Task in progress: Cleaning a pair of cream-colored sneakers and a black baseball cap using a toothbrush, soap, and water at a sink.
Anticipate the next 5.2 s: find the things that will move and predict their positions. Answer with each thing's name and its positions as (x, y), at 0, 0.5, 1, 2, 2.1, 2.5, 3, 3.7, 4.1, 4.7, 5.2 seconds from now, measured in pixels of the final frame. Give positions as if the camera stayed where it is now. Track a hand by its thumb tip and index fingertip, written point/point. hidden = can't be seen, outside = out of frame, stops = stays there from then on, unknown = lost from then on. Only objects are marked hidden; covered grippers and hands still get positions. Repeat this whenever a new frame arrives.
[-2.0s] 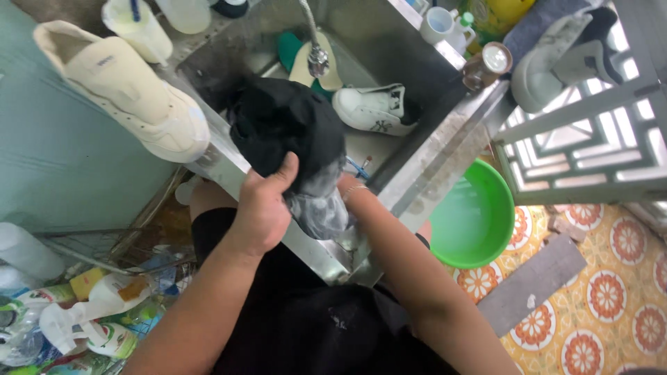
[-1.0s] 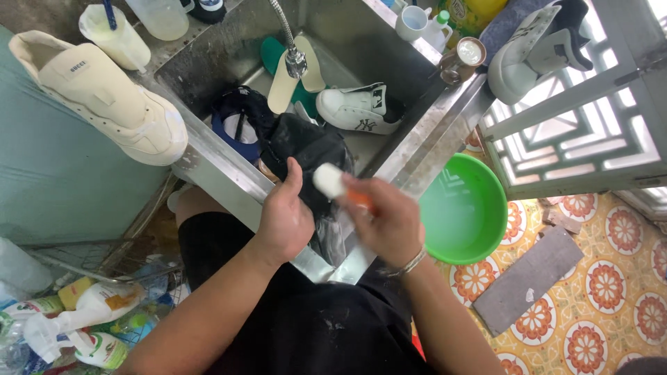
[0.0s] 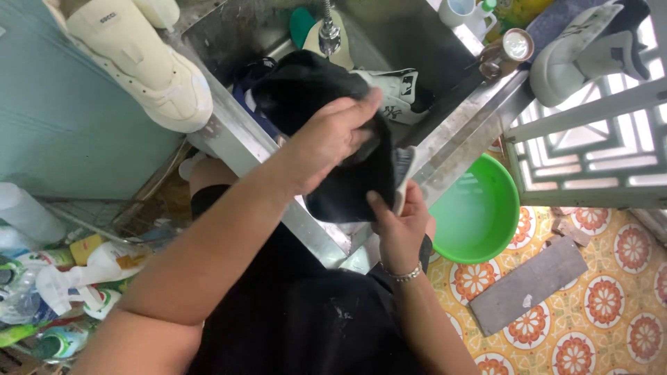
black baseball cap: (331, 130) (375, 151) (373, 153) (372, 153) (373, 148) (330, 160) (328, 156) (335, 171) (346, 167) (345, 170) (337, 170)
white scrub brush with orange handle: (402, 179) (428, 185) (431, 184) (438, 190) (435, 201) (365, 212) (368, 180) (393, 172) (347, 207) (346, 206) (402, 166)
left hand: (367, 94)/(379, 114) (312, 160)/(311, 105) (306, 145)/(325, 113) (323, 170)/(333, 153) (342, 176)/(354, 152) (336, 152)/(348, 150) (341, 209)/(351, 182) (345, 227)/(358, 200) (344, 234)/(360, 207) (345, 230)/(357, 202) (343, 241)/(353, 224)
right hand: (367, 197)/(385, 181) (386, 216)/(393, 211) (387, 218)/(397, 201) (389, 220)/(403, 203) (386, 220)/(408, 198) (347, 234)/(376, 194) (363, 192)/(373, 177) (383, 186)/(390, 170) (367, 202)/(370, 192) (366, 202)/(371, 185) (393, 179)/(396, 172)

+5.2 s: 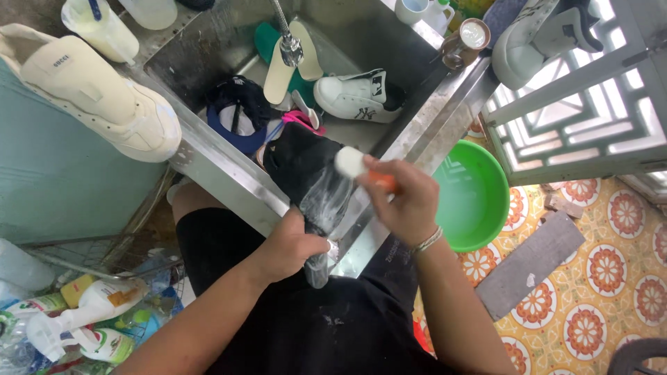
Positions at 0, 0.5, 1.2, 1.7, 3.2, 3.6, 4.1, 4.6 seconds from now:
black baseball cap: (311, 182) (307, 170) (309, 180) (308, 176) (304, 171) (300, 182) (303, 170) (294, 177)
white scrub brush with orange handle: (365, 172) (356, 175) (347, 179) (357, 182) (323, 208) (357, 168) (324, 204) (327, 184)
left hand: (327, 250)/(333, 233) (283, 190)/(306, 211) (277, 184)/(286, 226) (270, 197)/(280, 233) (268, 184)/(307, 200) (270, 187)/(298, 212) (319, 230)/(335, 220) (317, 222)/(332, 207)
right hand: (358, 185)/(360, 179) (345, 193)/(353, 183) (348, 187)/(355, 178) (345, 197)/(350, 189) (337, 205)/(333, 190) (343, 186)/(351, 177) (331, 202)/(338, 186) (334, 190)/(339, 183)

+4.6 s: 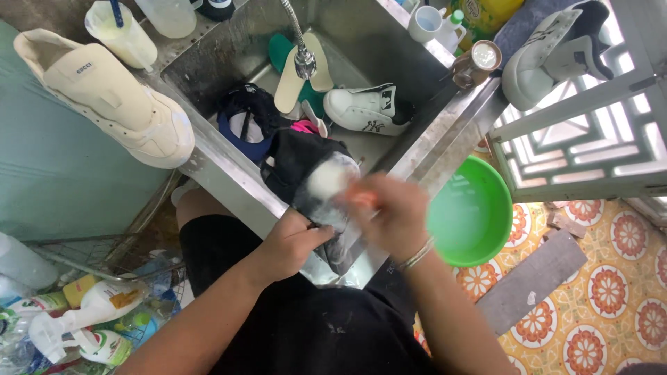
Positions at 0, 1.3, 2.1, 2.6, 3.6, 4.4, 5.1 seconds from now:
black baseball cap: (307, 179) (301, 167) (325, 163) (326, 176) (327, 173) (327, 188) (327, 179)
white scrub brush with orange handle: (342, 187) (369, 179) (342, 201) (386, 168) (336, 209) (361, 179) (337, 219)
left hand: (329, 225)/(343, 211) (274, 166)/(318, 157) (287, 170)/(338, 192) (294, 173)/(346, 179) (339, 223)/(347, 213) (344, 224)/(355, 214) (339, 230)/(349, 220)
right hand: (348, 194)/(354, 188) (369, 184)/(377, 166) (357, 200)/(363, 194) (364, 189)/(375, 178) (354, 203)/(363, 189) (371, 189)/(376, 179) (347, 218)/(351, 205)

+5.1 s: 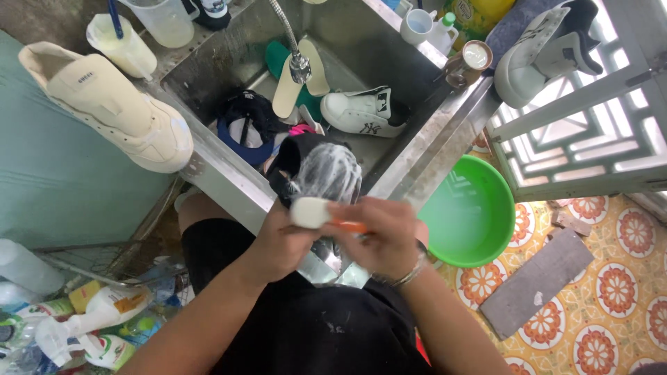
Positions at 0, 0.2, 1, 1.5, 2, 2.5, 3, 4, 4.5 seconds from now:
black baseball cap: (318, 179) (321, 173) (323, 190) (290, 152) (269, 161) (309, 179) (319, 190) (324, 199) (325, 201)
white scrub brush with orange handle: (327, 218) (330, 203) (368, 182) (360, 164) (373, 165) (389, 167) (371, 189) (354, 210) (358, 220)
left hand: (330, 229)/(341, 219) (330, 229)/(340, 216) (331, 233)/(344, 209) (255, 193)/(277, 136) (234, 153)/(257, 145) (275, 184)/(290, 172) (331, 219)/(340, 196) (288, 197)/(343, 198) (286, 192)/(343, 199)
right hand: (337, 217)/(341, 203) (340, 206)/(348, 196) (351, 202)/(361, 185) (365, 182)/(361, 165) (324, 203)/(322, 198) (383, 177)/(388, 161) (356, 204)/(368, 193) (349, 224)/(358, 209) (353, 233)/(356, 220)

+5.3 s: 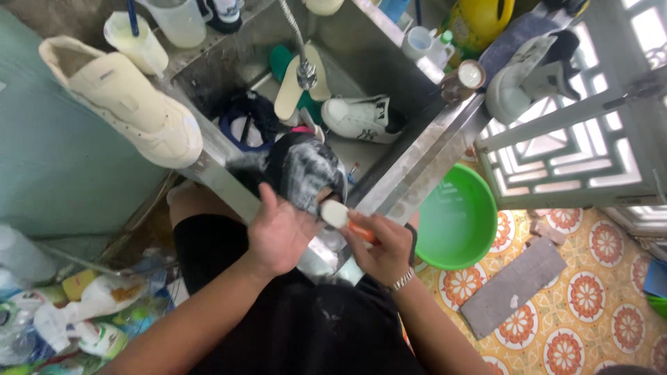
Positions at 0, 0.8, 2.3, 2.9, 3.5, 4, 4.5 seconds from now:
black baseball cap: (300, 174) (283, 196) (321, 191) (319, 192) (320, 192) (323, 181) (330, 189)
white scrub brush with orange handle: (347, 222) hidden (358, 193) (361, 189) (358, 190) (343, 208) (378, 190)
left hand: (261, 184)/(326, 183) (259, 198)/(270, 185) (335, 225)/(342, 203) (334, 227)/(339, 201) (334, 228)/(341, 199) (336, 232)/(347, 201) (335, 239)/(351, 188)
right hand: (336, 227)/(344, 213) (319, 203)/(320, 195) (353, 201)/(362, 190) (352, 198)/(361, 186) (357, 199)/(361, 185) (353, 208)/(359, 197) (365, 204)/(371, 191)

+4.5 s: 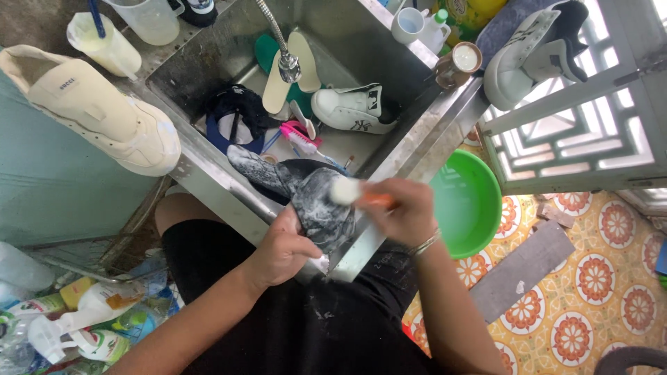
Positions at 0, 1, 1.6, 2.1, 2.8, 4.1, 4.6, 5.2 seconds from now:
black baseball cap: (310, 196) (307, 174) (310, 174) (305, 178) (289, 155) (259, 163) (251, 185) (280, 197)
white scrub brush with orange handle: (361, 195) (336, 224) (331, 233) (372, 200) (396, 158) hidden (344, 162) (345, 181)
left hand: (316, 249)/(333, 193) (296, 184)/(333, 183) (292, 181)/(337, 183) (289, 182)/(336, 180) (281, 172)/(323, 162) (223, 220)/(253, 163) (202, 222)/(244, 179) (288, 262)/(306, 205)
right hand: (347, 210)/(353, 197) (347, 223)/(355, 212) (344, 230)/(352, 217) (353, 218)/(360, 205) (393, 170)/(394, 166) (293, 203)/(285, 193) (351, 182)/(344, 165) (333, 200)/(343, 187)

